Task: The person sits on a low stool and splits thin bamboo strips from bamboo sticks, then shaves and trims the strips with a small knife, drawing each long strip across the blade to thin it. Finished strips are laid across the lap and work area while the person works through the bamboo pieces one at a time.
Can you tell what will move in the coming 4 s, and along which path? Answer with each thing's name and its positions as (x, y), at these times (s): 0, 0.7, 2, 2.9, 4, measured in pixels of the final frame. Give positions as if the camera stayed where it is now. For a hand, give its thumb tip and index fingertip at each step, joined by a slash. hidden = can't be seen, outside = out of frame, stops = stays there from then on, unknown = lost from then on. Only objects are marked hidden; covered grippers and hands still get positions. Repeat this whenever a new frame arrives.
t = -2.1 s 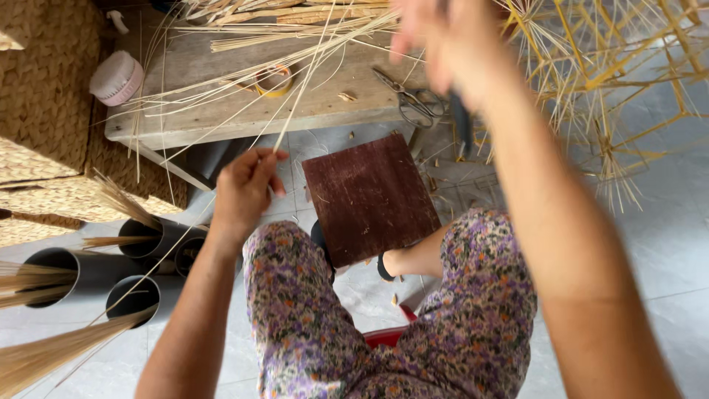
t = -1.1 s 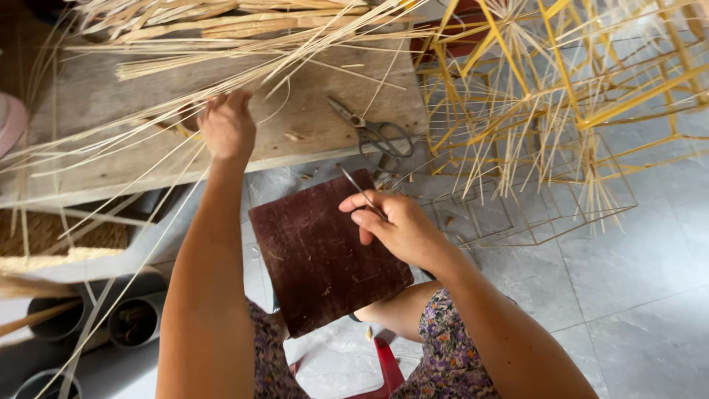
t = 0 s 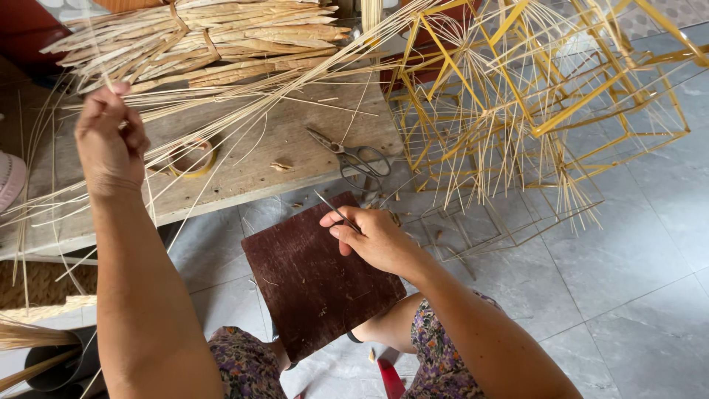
small knife with black handle: (349, 224) (345, 226) (287, 262) (406, 208) (415, 186)
loose bunch of long thin bamboo strips: (266, 98) (266, 98) (237, 116) (262, 100) (262, 100)
left hand: (110, 90)/(118, 86) (223, 132)/(221, 135) (249, 121)/(228, 97) (199, 101)/(211, 102) (404, 184)/(405, 126)
right hand: (334, 230)/(325, 222) (330, 232)/(321, 225) (327, 240)/(319, 231) (330, 236)/(322, 226) (415, 140)/(409, 160)

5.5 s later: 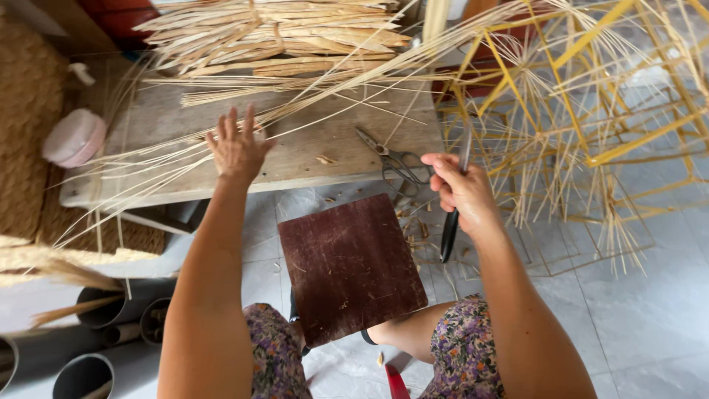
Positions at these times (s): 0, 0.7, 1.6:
small knife with black handle: (458, 191) (473, 225) (417, 119)
left hand: (280, 139)/(254, 93) (429, 305)/(418, 254) (411, 285)/(399, 258)
right hand: (438, 163)/(427, 162) (471, 171)/(452, 174) (396, 115)/(385, 111)

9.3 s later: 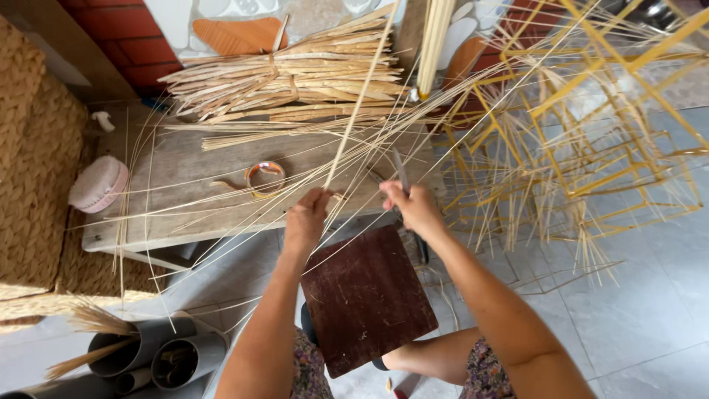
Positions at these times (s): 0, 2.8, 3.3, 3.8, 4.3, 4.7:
small knife with black handle: (409, 199) outside outside outside outside outside
long flat bamboo stick: (357, 105) outside outside outside outside outside
right hand: (393, 189)/(384, 189) outside outside unknown

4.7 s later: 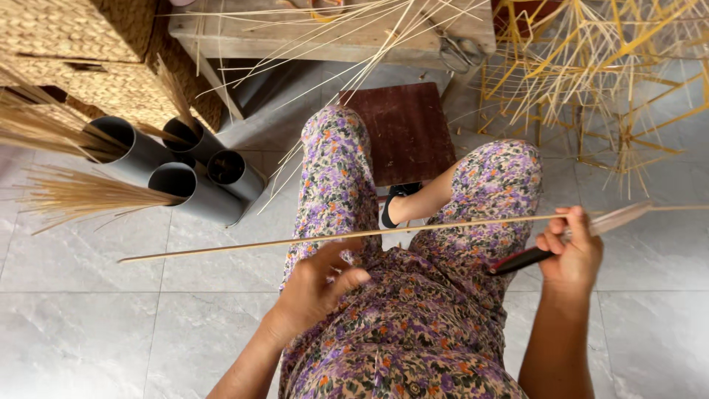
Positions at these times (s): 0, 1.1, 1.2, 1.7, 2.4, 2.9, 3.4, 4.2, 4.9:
small knife with black handle: (567, 238) (503, 239) (489, 245) (485, 257) (587, 227) (583, 213) (580, 222) (568, 216) (578, 217)
long flat bamboo stick: (498, 221) (508, 214) (493, 218) (557, 220) (706, 183) (684, 162) (674, 165) (626, 182) (669, 174)
left hand: (364, 273)/(362, 238) (380, 207)/(386, 197) (382, 207)/(387, 197) (466, 205)/(463, 192) (587, 179)/(583, 169) (582, 180)/(575, 174) (575, 189)/(577, 182) (574, 183)/(574, 176) (570, 185)/(566, 177)
right hand: (578, 210)/(563, 216) (498, 213)/(476, 215) (489, 222)/(459, 222) (488, 264)/(488, 214) (600, 211)/(595, 165) (598, 200)/(582, 159) (590, 206)/(573, 168) (575, 199)/(565, 175) (587, 191)/(570, 177)

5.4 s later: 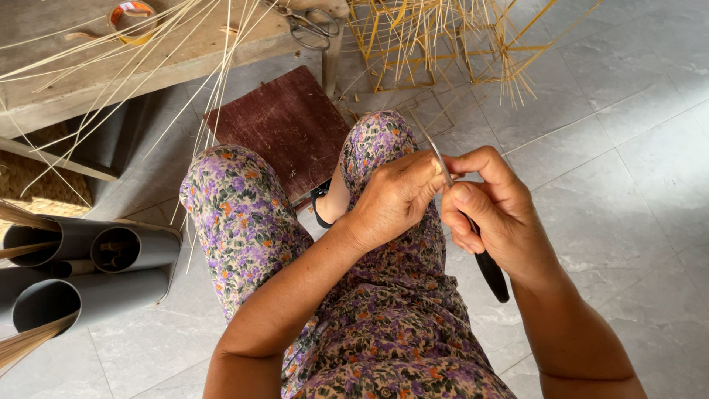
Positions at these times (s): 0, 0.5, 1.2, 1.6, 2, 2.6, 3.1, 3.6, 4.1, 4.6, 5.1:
small knife with black handle: (464, 216) (457, 222) (452, 218) (454, 212) (453, 212) (420, 214) (397, 212) (369, 212) (358, 214) (356, 207) (352, 202)
long flat bamboo stick: (526, 144) (540, 140) (527, 99) (529, 100) (531, 100) (514, 96) (481, 115) (466, 128) (471, 157) (477, 161) (471, 167)
left hand: (450, 177)/(443, 175) (445, 186)/(450, 177) (432, 184)/(434, 170) (433, 180)/(437, 172) (430, 182)/(431, 175) (427, 181)/(440, 159) (371, 193)/(375, 179) (355, 202)/(347, 192) (342, 204)/(336, 195) (341, 208)/(340, 201) (338, 193)/(331, 189)
right hand: (460, 186)/(447, 174) (447, 197)/(438, 177) (449, 191)/(438, 181) (452, 181)/(439, 178) (452, 176)/(438, 178) (415, 213)/(427, 183) (391, 211)/(400, 168) (363, 215)/(363, 180) (352, 215)/(351, 201) (356, 208)/(350, 206) (350, 207)/(346, 183)

